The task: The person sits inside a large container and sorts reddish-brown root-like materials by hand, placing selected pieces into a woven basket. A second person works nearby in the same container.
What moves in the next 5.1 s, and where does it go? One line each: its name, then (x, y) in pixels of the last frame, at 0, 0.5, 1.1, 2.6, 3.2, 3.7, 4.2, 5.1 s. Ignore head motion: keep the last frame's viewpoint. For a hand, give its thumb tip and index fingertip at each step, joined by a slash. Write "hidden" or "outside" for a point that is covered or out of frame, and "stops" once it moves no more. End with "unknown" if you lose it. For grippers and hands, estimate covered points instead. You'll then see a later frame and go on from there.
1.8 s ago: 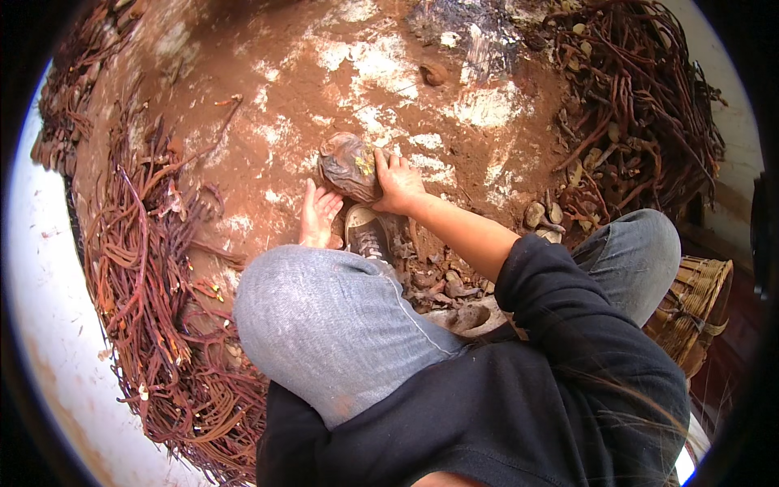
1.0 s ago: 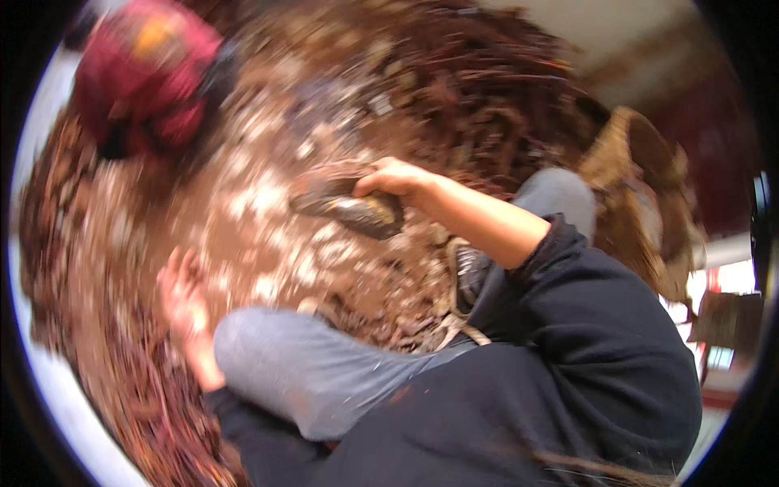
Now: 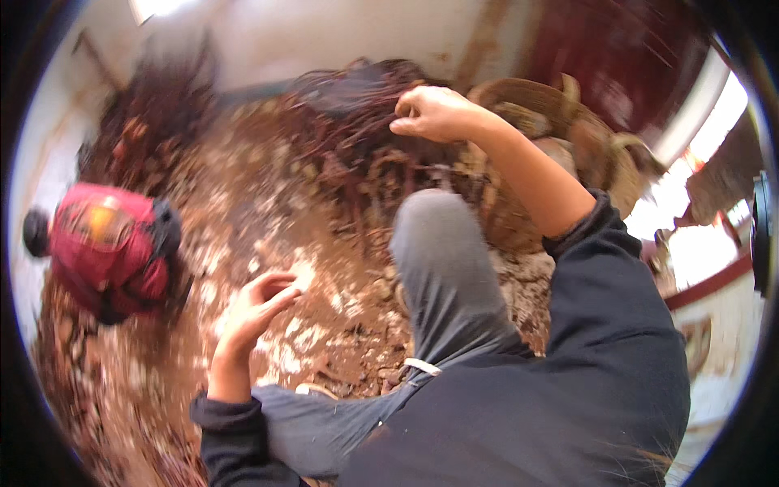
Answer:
bundle of long reddish-brown roots: hidden hidden hidden (224, 312) (245, 308) (261, 336) (204, 273) hidden
left hand: (293, 290)/(295, 276) (305, 360)/(289, 338) (318, 356)/(306, 341) (255, 358)/(241, 331) (307, 397)/(297, 372) (310, 396)/(302, 379) (209, 331)/(169, 318) unknown
right hand: (394, 132)/(404, 117) (313, 267)/(310, 260) (333, 293)/(330, 277) (319, 299)/(323, 288) (278, 330)/(250, 299) (282, 336)/(275, 327) (213, 292)/(208, 267) (211, 250)/(199, 239)

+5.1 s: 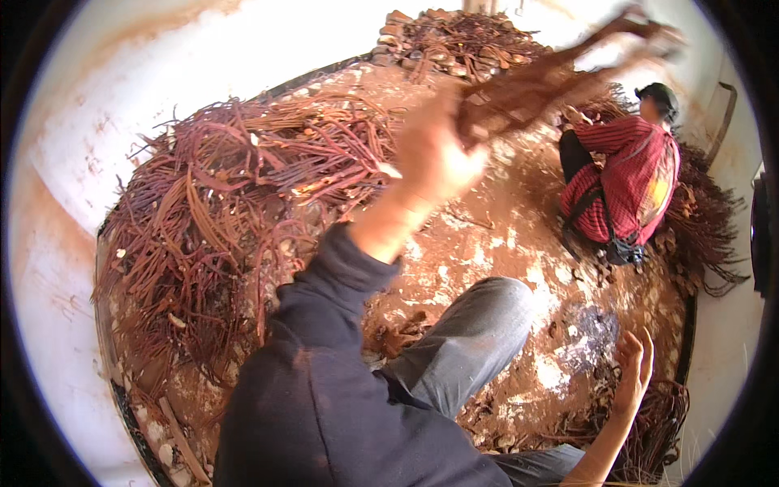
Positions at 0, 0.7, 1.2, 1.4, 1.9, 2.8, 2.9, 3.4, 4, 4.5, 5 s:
bundle of long reddish-brown roots: (529, 95) (281, 169) stops
large orange-brown root chunk: hidden hidden (401, 314) (401, 314) (401, 316) (669, 427) (650, 486) hidden hidden hidden hidden
left hand: (483, 129)/(473, 94) (520, 204)/(517, 169) (466, 239)/(459, 213) (419, 288)/(405, 259) (400, 337)/(377, 302) (678, 365)/(669, 380) (674, 461)/(662, 470) (596, 430)/(600, 428) (564, 423)/(543, 418) (574, 425)/(553, 413) (567, 427)/(551, 418)
right hand: (641, 347)/(643, 327) (604, 372)/(607, 362) (573, 402)/(580, 389) (571, 409)/(577, 394) (560, 396)/(564, 381) (512, 394)/(519, 388) (513, 401)/(520, 395) (516, 407)/(523, 402) (500, 404)/(503, 405) (513, 404)/(517, 402) (504, 410)/(506, 403)

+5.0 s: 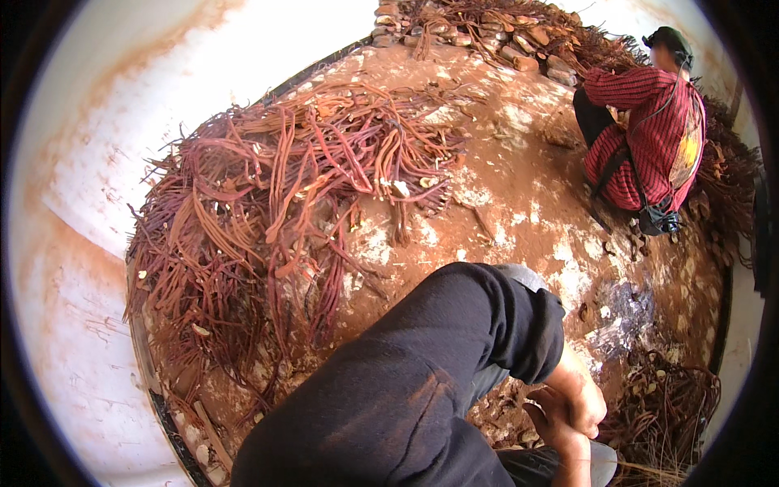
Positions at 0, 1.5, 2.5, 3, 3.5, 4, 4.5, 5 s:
small reddish root piece: hidden hidden (407, 158) (367, 156) hidden hidden hidden hidden
rough brown root chunk: hidden hidden hidden hidden (538, 397) (512, 386) (651, 393) hidden
left hand: (587, 442)/(574, 427) (598, 228)/(599, 224) (402, 154)/(401, 150) (319, 182)/(325, 184) (556, 152)/(559, 152) (641, 331)/(643, 321) (664, 304)/(662, 301) (653, 348)/(652, 340)
right hand: (530, 407)/(533, 400) (550, 411)/(557, 401) (550, 406)/(557, 396) (546, 410)/(554, 396) (544, 407)/(560, 399) (503, 405)/(526, 383) (628, 418)/(652, 415) unknown

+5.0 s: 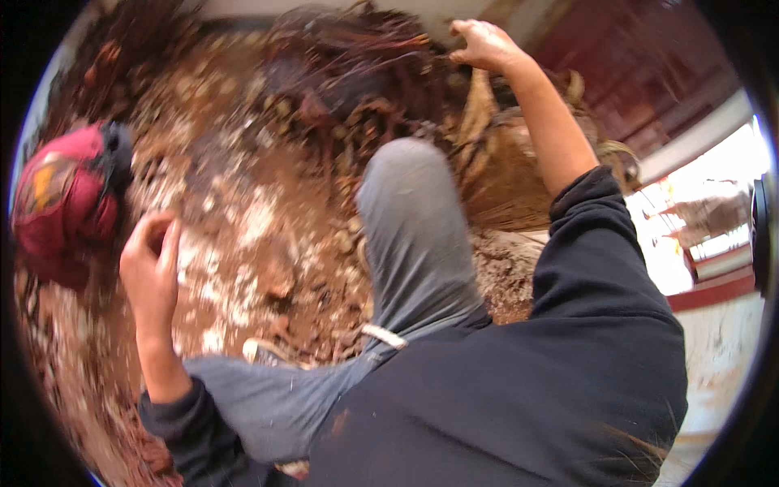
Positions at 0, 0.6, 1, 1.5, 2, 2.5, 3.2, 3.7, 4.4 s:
muddy brown root chunk: (276, 270) (284, 269) (271, 273) (380, 21) (540, 115) (606, 183) stops
grey streaked root chunk: hidden hidden hidden (205, 259) (205, 259) (302, 191) (295, 176) (406, 32) (531, 97)
left hand: (174, 223)/(171, 221) (148, 242)/(147, 240) (142, 246)/(143, 246) (180, 219)/(176, 218) (192, 228)/(186, 226) (189, 261)/(184, 255) (202, 258)/(195, 251) (209, 249)/(202, 241) (198, 244)/(189, 238)
right hand: (455, 61)/(453, 36) (273, 265)/(294, 251) (258, 277)/(274, 264) (391, 57)/(417, 13) (510, 83)/(522, 73) (286, 188)/(307, 160) (286, 184)/(305, 178) (423, 45)/(403, 33) (291, 183)/(309, 178)

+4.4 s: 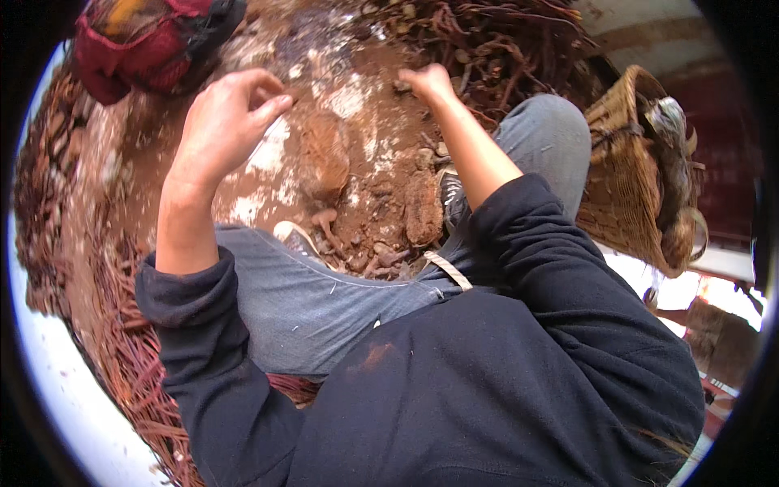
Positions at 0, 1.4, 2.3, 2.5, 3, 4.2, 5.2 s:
elongated mottled root chunk: (422, 208) (691, 171) hidden hidden (681, 190) hidden hidden
oval reddish-brown root chunk: (323, 156) (323, 156) (328, 146) (325, 147) (409, 7) hidden hidden
left hand: (281, 102)/(271, 95) (304, 123)/(298, 106) (244, 132)/(238, 121) (249, 124)/(243, 115) (271, 97)/(266, 92) (335, 142)/(324, 115) (326, 186)/(322, 177)
right hand: (395, 80)/(414, 83) (700, 101)/(717, 112) (316, 179)/(353, 160) (318, 171)/(346, 159) (417, 18)/(411, 22) (679, 39)/(676, 38) (346, 134)/(350, 124)

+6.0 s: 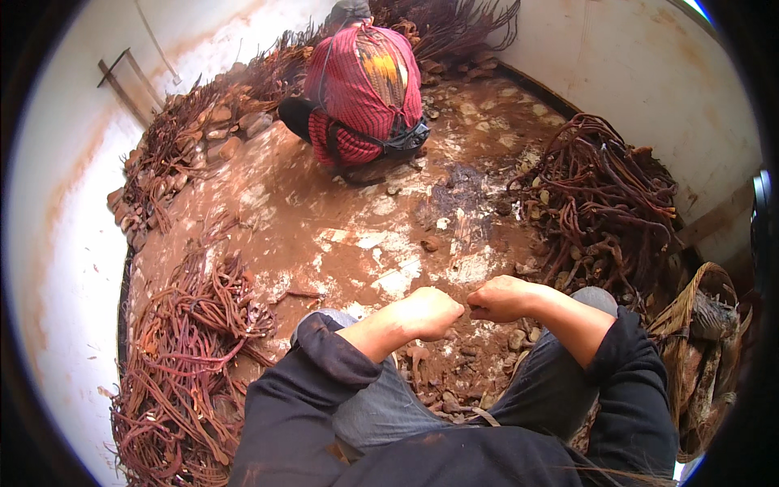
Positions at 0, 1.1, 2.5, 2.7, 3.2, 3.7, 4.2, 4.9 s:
long pale brown root chunk: hidden hidden (377, 315) (375, 319) (427, 262) (746, 288) (723, 351) hidden
left hand: (447, 337)/(448, 318) (447, 336)/(452, 317) (430, 383)/(433, 371) (420, 377)/(421, 363) (429, 376)/(443, 353) (440, 356)/(454, 336) (445, 358)/(456, 347) (435, 329)/(441, 306)
right hand: (473, 317)/(480, 310) (478, 315)/(478, 312) (424, 305)/(393, 288) (384, 332)/(361, 321) (439, 280)/(452, 267) unknown

